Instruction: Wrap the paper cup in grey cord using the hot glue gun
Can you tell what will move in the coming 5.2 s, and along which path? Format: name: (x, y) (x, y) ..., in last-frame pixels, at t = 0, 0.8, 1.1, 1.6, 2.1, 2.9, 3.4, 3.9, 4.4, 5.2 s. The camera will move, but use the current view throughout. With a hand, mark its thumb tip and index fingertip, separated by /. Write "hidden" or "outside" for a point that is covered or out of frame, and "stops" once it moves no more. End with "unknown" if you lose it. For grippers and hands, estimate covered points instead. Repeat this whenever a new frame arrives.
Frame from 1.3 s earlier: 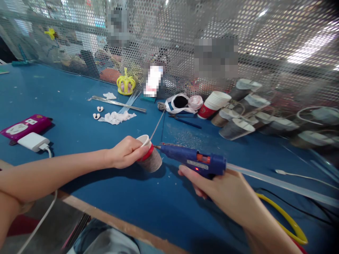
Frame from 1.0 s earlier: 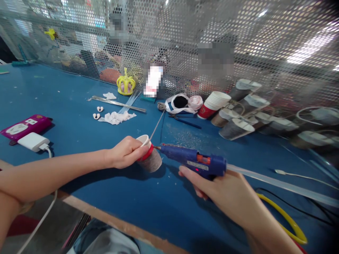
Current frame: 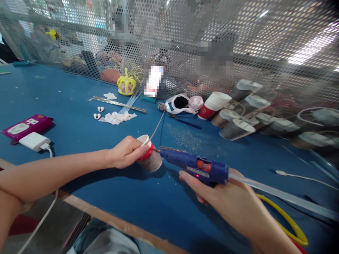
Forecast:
blue hot glue gun: (197, 167) (196, 167) (195, 169) (195, 166) (186, 177) (193, 158) (203, 147) (201, 138) (210, 148) (210, 148)
grey cord: (158, 126) (158, 126) (158, 126) (158, 126) (158, 126) (158, 126) (158, 126) (158, 126) (158, 126) (172, 144)
left hand: (148, 146)/(134, 158) (148, 145)/(135, 157) (149, 142)/(135, 157) (150, 142)/(136, 156) (149, 139)/(143, 158) (149, 144)/(135, 157) (148, 143)/(135, 156) (148, 144)/(133, 155) (150, 149)/(137, 160) (153, 142)/(144, 157)
right hand: (182, 171)/(196, 188) (182, 170)/(199, 189) (181, 173)/(193, 188) (183, 168)/(194, 185) (176, 180)/(186, 193) (178, 163)/(188, 181) (186, 155)/(190, 159) (196, 142)/(206, 151) (163, 132)/(160, 143) (185, 128)/(182, 137)

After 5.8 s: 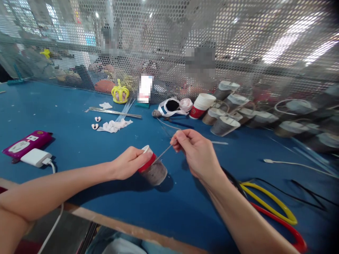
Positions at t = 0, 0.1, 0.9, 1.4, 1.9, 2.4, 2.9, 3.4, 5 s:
red paper cup wrapped in grey cord: (153, 167) (154, 168) (155, 174) (155, 174) (154, 173) (154, 162) (149, 157) (148, 159) (149, 154)
blue hot glue gun: (198, 146) (198, 146) (198, 146) (198, 146) (198, 146) (198, 146) (198, 146) hidden (188, 160)
grey cord: (166, 150) (166, 149) (163, 143) (158, 139) (155, 138) (155, 136) (153, 131) stops
left hand: (152, 151)/(140, 167) (152, 154)/(139, 169) (148, 162)/(135, 176) (146, 163)/(132, 175) (147, 159)/(132, 173) (145, 154)/(140, 169) (153, 152)/(151, 156) (150, 148)/(144, 160) (148, 144)/(148, 159)
right hand: (176, 131)/(175, 140) (174, 132)/(173, 141) (162, 140)/(164, 148) (154, 147)/(156, 155) (152, 149)/(153, 156) (160, 146)/(152, 156) (150, 171)/(149, 145) (172, 148)/(172, 142) (183, 164)/(180, 170)

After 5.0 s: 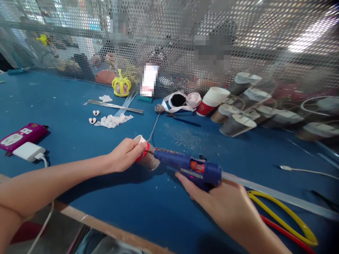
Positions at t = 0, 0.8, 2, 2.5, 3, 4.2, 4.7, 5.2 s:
blue hot glue gun: (191, 168) (189, 176) (190, 176) hidden hidden (196, 167) (194, 167) (189, 176)
left hand: (147, 143)/(146, 159) (145, 144)/(149, 160) (145, 144)/(142, 161) (146, 146)/(136, 162) (146, 148)/(138, 165) (145, 150)/(137, 164) (146, 149)/(137, 163) (145, 146)/(137, 161)
right hand: (185, 169)/(181, 175) (182, 179)/(178, 173) (185, 179)/(177, 178) unknown

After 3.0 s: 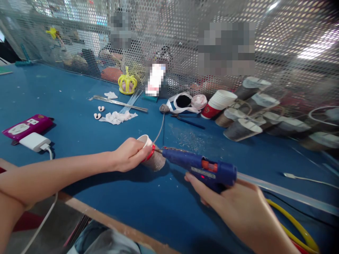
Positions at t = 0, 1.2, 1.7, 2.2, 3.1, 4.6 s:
blue hot glue gun: hidden (202, 167) (200, 167) (195, 176) (201, 169) (195, 175)

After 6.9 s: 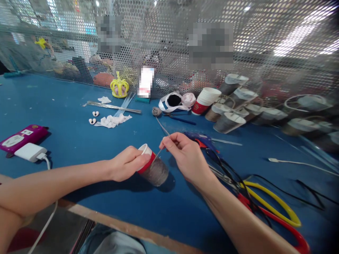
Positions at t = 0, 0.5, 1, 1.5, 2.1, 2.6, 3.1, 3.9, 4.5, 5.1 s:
red paper cup wrapped in grey cord: (153, 167) (154, 170) (154, 170) (154, 167) (149, 153) (148, 158) (149, 158) (147, 152) stops
blue hot glue gun: (202, 141) (202, 141) (202, 141) (202, 141) (202, 141) (202, 141) (204, 142) (189, 156) (180, 165) (181, 167)
grey cord: (163, 145) (160, 136) (158, 135) (155, 134) (151, 128) stops
left hand: (150, 153)/(136, 166) (148, 161)/(135, 172) (145, 165)/(135, 175) (144, 167)/(138, 176) (150, 148)/(148, 155) (152, 150)/(145, 158) (151, 149)/(146, 161) (144, 144)/(143, 154) (147, 143)/(153, 155) (148, 144)/(155, 154)
right hand: (163, 137)/(163, 145) (157, 143)/(157, 151) (153, 146)/(156, 154) (157, 140)/(153, 149) (148, 162)/(148, 141) (154, 148)/(149, 138) (206, 141)/(206, 139) (179, 163)/(188, 175) (174, 169)/(176, 173) (176, 170)/(177, 178)

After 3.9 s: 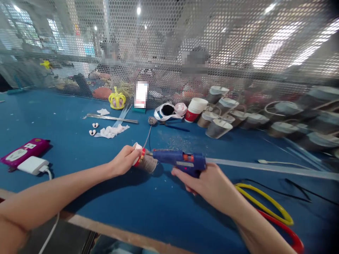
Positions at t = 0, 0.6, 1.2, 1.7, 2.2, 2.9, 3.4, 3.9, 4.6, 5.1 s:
blue hot glue gun: (183, 161) (176, 170) (176, 172) (179, 167) (180, 168) (178, 169) (177, 172) (176, 175) (181, 168) (183, 168)
left hand: (142, 152)/(141, 162) (144, 151)/(150, 162) (145, 152)/(152, 161) (144, 151)/(145, 164) (144, 151)/(143, 164) (143, 151)/(145, 162) (143, 152)/(145, 163) (143, 151)/(144, 163) (143, 152)/(138, 165) (143, 153)/(134, 165)
right hand: (174, 168)/(183, 179) (170, 174)/(172, 178) (172, 175)/(173, 182) (173, 173)/(176, 178) (175, 170)/(176, 177) (173, 173)/(175, 179) (173, 176)/(176, 184) (174, 179)/(176, 188) (178, 171)/(177, 179) (176, 171)/(183, 182)

